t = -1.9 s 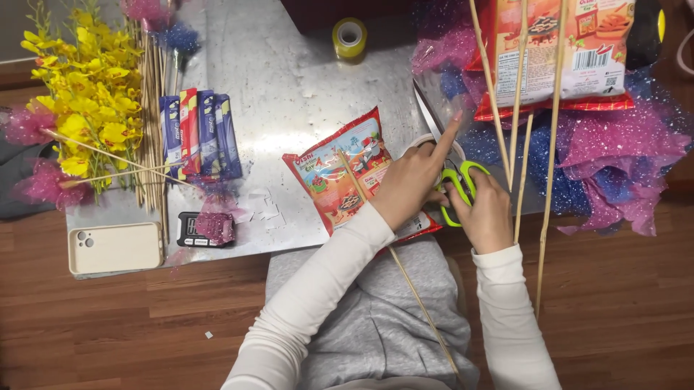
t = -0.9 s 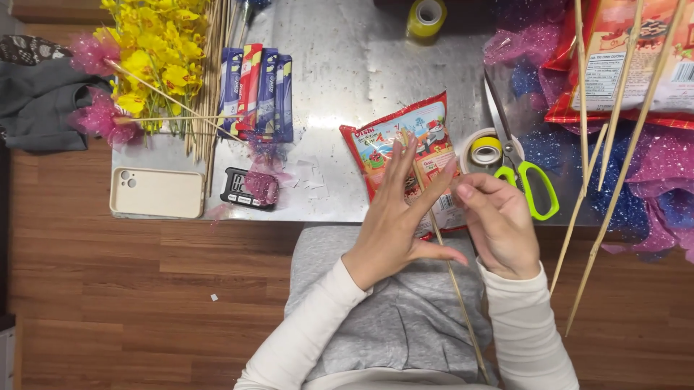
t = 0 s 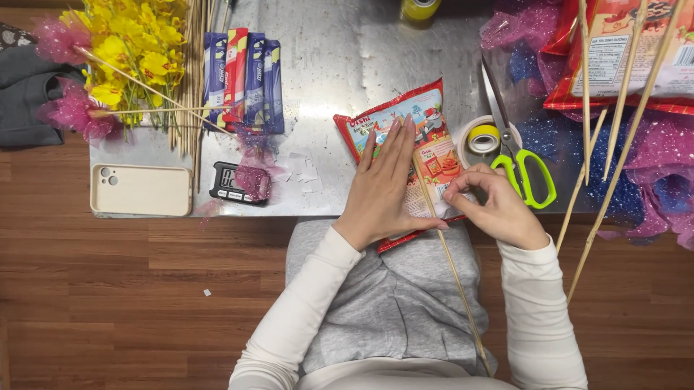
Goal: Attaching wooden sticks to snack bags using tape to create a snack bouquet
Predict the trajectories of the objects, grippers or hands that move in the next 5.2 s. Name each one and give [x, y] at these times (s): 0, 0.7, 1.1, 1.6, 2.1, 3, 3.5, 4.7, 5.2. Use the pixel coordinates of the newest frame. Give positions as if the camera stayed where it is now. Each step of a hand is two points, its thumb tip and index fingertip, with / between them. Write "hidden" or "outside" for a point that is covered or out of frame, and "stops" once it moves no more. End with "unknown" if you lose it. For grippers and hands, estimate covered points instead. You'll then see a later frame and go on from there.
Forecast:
left hand: [451, 229]/[414, 123] [450, 228]/[413, 122] [447, 224]/[415, 124] [435, 215]/[411, 122] [444, 223]/[412, 125] stops
right hand: [452, 204]/[448, 199] [446, 200]/[446, 194] [433, 203]/[450, 185] [419, 202]/[446, 181] [420, 195]/[448, 179] [433, 204]/[448, 176] [447, 209]/[447, 188] [435, 204]/[445, 192] [429, 193]/[453, 184]

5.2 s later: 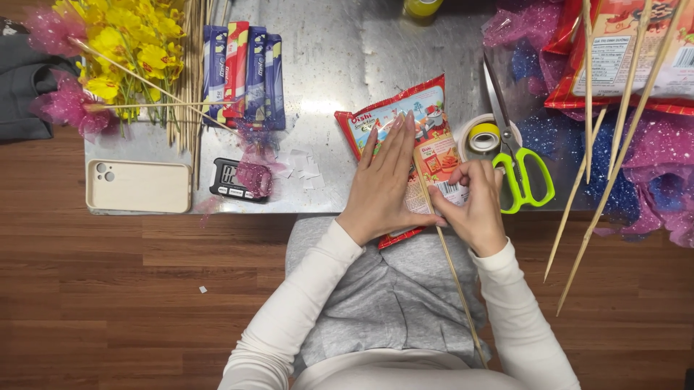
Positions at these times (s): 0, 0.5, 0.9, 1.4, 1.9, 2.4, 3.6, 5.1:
left hand: [449, 224]/[414, 121] [449, 225]/[413, 121] [449, 225]/[413, 122] [448, 225]/[413, 120] [449, 226]/[414, 120] [448, 225]/[413, 121] [449, 226]/[413, 121] [403, 194]/[350, 162]
right hand: [429, 190]/[454, 180] [431, 201]/[460, 188] [431, 199]/[461, 184] [435, 207]/[464, 187] [429, 191]/[459, 175] [426, 185]/[456, 171] [428, 187]/[456, 166] [434, 185]/[457, 138]

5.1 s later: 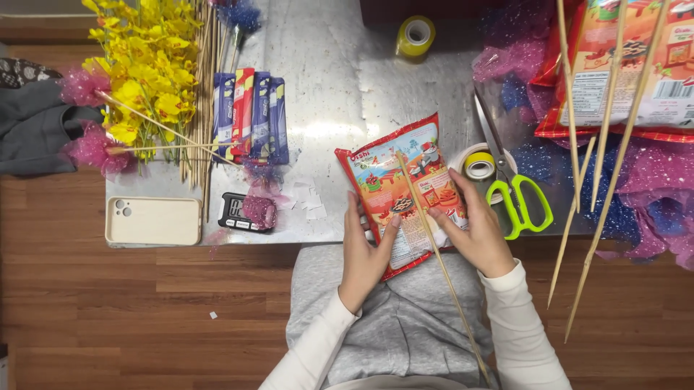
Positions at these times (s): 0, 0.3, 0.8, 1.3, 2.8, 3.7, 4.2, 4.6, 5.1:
red snack bag with wooden stick: [401, 195] [419, 192] [456, 196] [545, 177] outside [432, 108] [399, 131] [389, 118] [389, 118]
left hand: [400, 221]/[349, 192] [398, 217]/[372, 186] [428, 219]/[418, 188] [476, 212]/[475, 163] outside [426, 136]/[362, 100] [405, 148]/[341, 120] [536, 95]/[538, 31] outside
right hand: [429, 213]/[448, 167] [453, 218]/[476, 162] [496, 226]/[497, 193] [583, 231]/[592, 184] outside [486, 145]/[507, 83] [436, 166]/[449, 119] [547, 160]/[545, 101] outside

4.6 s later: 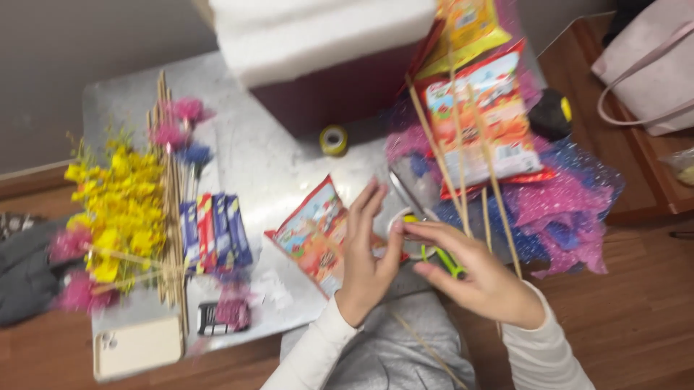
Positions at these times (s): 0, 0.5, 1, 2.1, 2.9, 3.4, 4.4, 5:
red snack bag with wooden stick: [323, 236] [323, 236] [323, 236] [323, 236] [323, 236] [323, 236] [374, 226] [419, 273]
yellow snack bag with wooden stick: [468, 30] [468, 30] [472, 32] [495, 68] [427, 244] [306, 345] [318, 320] [299, 362]
left hand: [400, 225]/[386, 187] [478, 119]/[475, 82] [486, 79]/[470, 56] [478, 131]/[458, 95] [385, 268]/[336, 227] [282, 330]/[237, 306] [303, 293]/[258, 278] [417, 285]/[364, 229]
right hand: [420, 270]/[406, 229] [523, 84]/[533, 70] [486, 62]/[491, 67] [530, 97]/[521, 81] [490, 237]/[476, 202] [383, 256]/[373, 236] [403, 232]/[422, 209] [468, 251]/[478, 229]

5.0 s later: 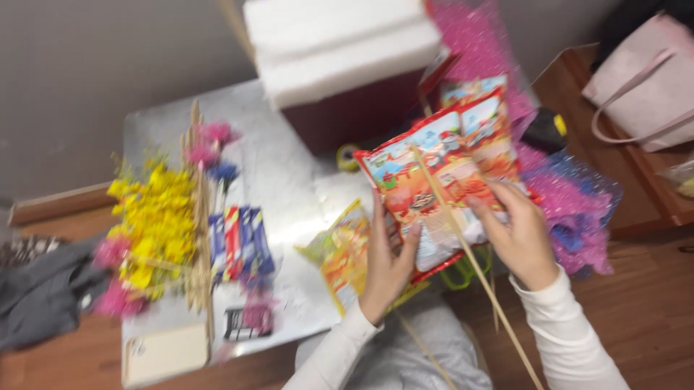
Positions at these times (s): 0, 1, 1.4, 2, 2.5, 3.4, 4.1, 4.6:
red snack bag with wooden stick: [430, 195] [463, 106] [448, 115] [452, 102] [452, 102] hidden hidden hidden
yellow snack bag with wooden stick: [349, 260] [349, 260] [349, 260] [349, 260] [349, 260] [313, 290] [317, 280] [319, 279]
left hand: [427, 228]/[380, 190] [466, 152]/[459, 132] [462, 173]/[451, 151] [448, 201]/[440, 196] [374, 285]/[369, 279] [344, 289]/[321, 260] [342, 284]/[325, 253] [351, 291]/[326, 260]
right hand: [467, 202]/[473, 187] [482, 128]/[478, 127] [456, 147]/[452, 141] [462, 192]/[455, 191] [384, 276]/[382, 272] [338, 267]/[326, 256] [349, 282]/[350, 274] [351, 282]/[349, 277]

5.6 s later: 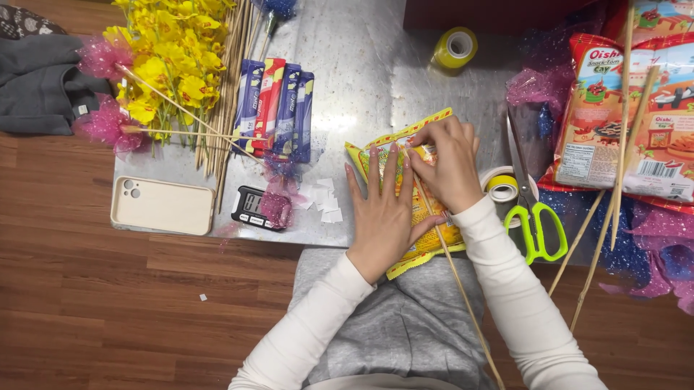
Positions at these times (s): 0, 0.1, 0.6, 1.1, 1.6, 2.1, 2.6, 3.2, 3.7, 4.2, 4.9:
small yellow tape roll: [502, 188] [502, 188] [502, 188] [502, 188] [502, 188] [522, 213] [486, 245] [487, 251] [494, 252] [482, 252] [489, 260]
left hand: [445, 218]/[409, 166] [445, 219]/[409, 166] [444, 219]/[409, 167] [451, 224]/[411, 169] [488, 230]/[488, 181] [517, 233]/[532, 187] [499, 276]/[508, 224] [495, 281]/[499, 230] [484, 282]/[498, 219] [487, 282]/[478, 208] [498, 289]/[486, 205]
right hand: [413, 156]/[416, 144] [414, 164]/[425, 144] [412, 156]/[426, 139] [411, 155]/[434, 141] [506, 206]/[524, 182] [524, 216]/[531, 199] [481, 245]/[480, 218] [488, 271]/[500, 250] [484, 271]/[512, 240] [482, 274]/[498, 245] [505, 283]/[521, 255]

